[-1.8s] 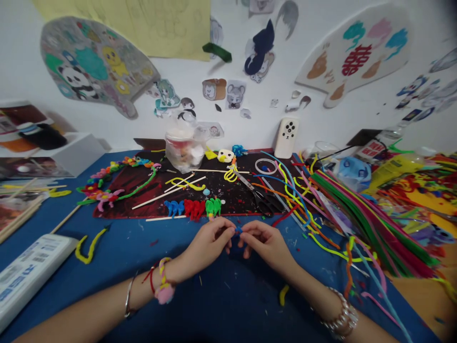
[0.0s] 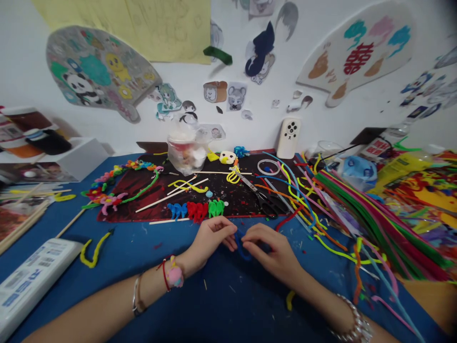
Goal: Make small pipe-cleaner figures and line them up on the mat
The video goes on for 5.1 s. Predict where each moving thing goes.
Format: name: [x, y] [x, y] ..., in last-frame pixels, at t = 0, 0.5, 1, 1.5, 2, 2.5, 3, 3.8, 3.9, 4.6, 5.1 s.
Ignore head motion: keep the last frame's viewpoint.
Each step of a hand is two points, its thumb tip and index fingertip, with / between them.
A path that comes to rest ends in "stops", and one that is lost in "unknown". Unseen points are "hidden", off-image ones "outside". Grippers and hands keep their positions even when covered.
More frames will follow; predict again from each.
blue pipe cleaner: [241, 242] [242, 234] [241, 236] [241, 234] [241, 232] [239, 233] [240, 234] [240, 239] [242, 239] [243, 245] [243, 246]
left hand: [239, 228]/[237, 232] [233, 223]/[231, 228] [233, 222]/[232, 229] [232, 220]/[231, 228] [230, 220]/[230, 227] [231, 221]/[230, 228] [240, 230]/[243, 234] [244, 235]/[244, 245] [244, 239]/[244, 251] [243, 245]/[240, 259] [241, 245]/[239, 259]
right hand: [244, 246]/[243, 244] [252, 253]/[248, 249] [253, 252]/[251, 254] [253, 251]/[252, 251] [257, 247]/[251, 246] [258, 251]/[249, 249] [255, 257]/[245, 252] [249, 249]/[242, 249] [249, 242]/[245, 242] [249, 240]/[244, 239] [247, 241]/[243, 238]

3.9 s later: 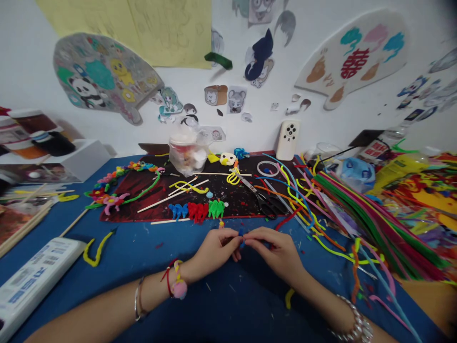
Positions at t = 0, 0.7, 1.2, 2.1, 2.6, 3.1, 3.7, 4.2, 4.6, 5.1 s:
blue pipe cleaner: [241, 238] [242, 244] [243, 245] [245, 237] [244, 242] [245, 241] [245, 238] [242, 233] [236, 211] [217, 185]
black-handled scissors: [257, 193] [257, 193] [257, 193] [257, 193] [257, 193] [257, 193] [257, 193] [257, 194] [266, 204] [251, 223]
left hand: [244, 238]/[243, 250] [242, 244]/[239, 258] [241, 245]/[238, 258] [243, 245]/[244, 244] [247, 249]/[245, 250] [247, 247]/[246, 250] [247, 244]/[242, 247] [243, 241]/[241, 238] [231, 221]/[236, 219] [215, 197]/[214, 193]
right hand: [248, 241]/[245, 242] [248, 239]/[244, 239] [247, 240]/[242, 238] [250, 232]/[248, 233] [248, 237]/[246, 240] [249, 238]/[246, 242] [252, 232]/[247, 235] [273, 211]/[274, 203] [274, 210]/[274, 212] [279, 306]/[246, 261]

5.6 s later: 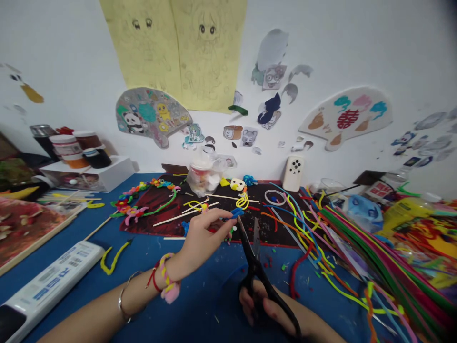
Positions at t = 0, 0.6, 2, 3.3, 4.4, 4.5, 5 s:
blue pipe cleaner: [236, 213] [240, 220] [244, 232] [250, 235] [264, 264] stops
black-handled scissors: [255, 267] [258, 268] hidden [275, 239] [275, 234] stops
left hand: [233, 222]/[234, 220] [233, 228]/[238, 229] [234, 236]/[242, 236] [251, 246]/[248, 248] [262, 274]/[259, 272] [262, 275]/[259, 274] [263, 277]/[261, 278]

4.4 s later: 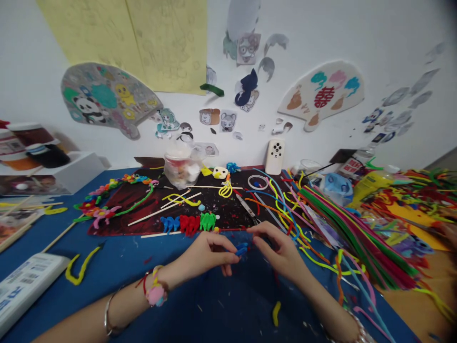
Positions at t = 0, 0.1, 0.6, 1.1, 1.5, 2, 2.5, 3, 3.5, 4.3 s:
blue pipe cleaner: [242, 251] [243, 251] [243, 254] [242, 254] [238, 252] [237, 258] [237, 251] [228, 231] [226, 228] [213, 215]
left hand: [239, 261]/[237, 259] [239, 262]/[238, 261] [241, 264]/[239, 265] [241, 263]/[238, 262] [233, 259]/[236, 261] [231, 264]/[235, 268] [242, 260]/[242, 271] [234, 239]/[232, 255] [228, 236]/[226, 245] [213, 220]/[214, 222]
right hand: [256, 239]/[248, 234] [255, 243]/[249, 239] [259, 233]/[259, 241] [250, 255]/[246, 250] [245, 257]/[238, 246] [240, 265]/[239, 266] [239, 255]/[239, 275] [232, 257]/[226, 275] [214, 281]/[212, 273] [240, 245]/[241, 250]

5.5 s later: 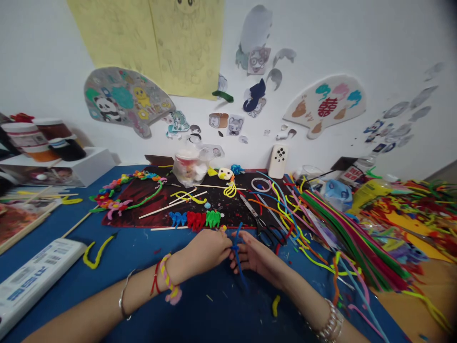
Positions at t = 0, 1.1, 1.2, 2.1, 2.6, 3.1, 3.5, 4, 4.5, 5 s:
blue pipe cleaner: [238, 257] [239, 260] [239, 260] [238, 261] [239, 250] [241, 252] [240, 245] hidden hidden hidden
left hand: [229, 249]/[225, 253] [226, 249]/[222, 253] [226, 249]/[222, 253] [226, 248]/[222, 251] [228, 249]/[223, 253] [227, 249]/[224, 253] [227, 247]/[222, 253] [240, 254]/[232, 255] [237, 254]/[232, 255] [235, 253]/[231, 257]
right hand: [244, 237]/[235, 239] [241, 242]/[246, 239] [243, 243]/[247, 236] [236, 265]/[234, 236] [237, 262]/[230, 245] [239, 256]/[233, 247] [242, 250]/[237, 245] [244, 252]/[236, 246] [244, 252]/[237, 248] [244, 252]/[238, 250]

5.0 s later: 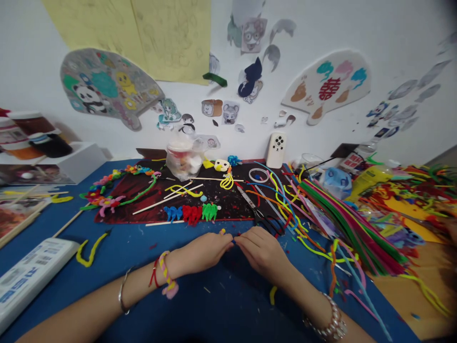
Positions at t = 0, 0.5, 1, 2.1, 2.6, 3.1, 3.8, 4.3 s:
blue pipe cleaner: [233, 241] [233, 236] [233, 236] [231, 253] hidden hidden [237, 238] [235, 254]
blue pipe cleaner: hidden [237, 234] [238, 235] [248, 236] [244, 232] [247, 231] [245, 227] [245, 236]
left hand: [231, 246]/[227, 250] [229, 238]/[229, 249] [230, 240]/[229, 245] [240, 243]/[236, 260] [234, 243]/[232, 251] [236, 247]/[233, 246] [240, 241]/[240, 239] [241, 244]/[243, 255]
right hand: [241, 245]/[235, 243] [245, 237]/[238, 234] [242, 238]/[241, 236] [245, 241]/[245, 245] [243, 241]/[242, 246] [245, 238]/[247, 245] [246, 236]/[245, 241] [248, 239]/[248, 247]

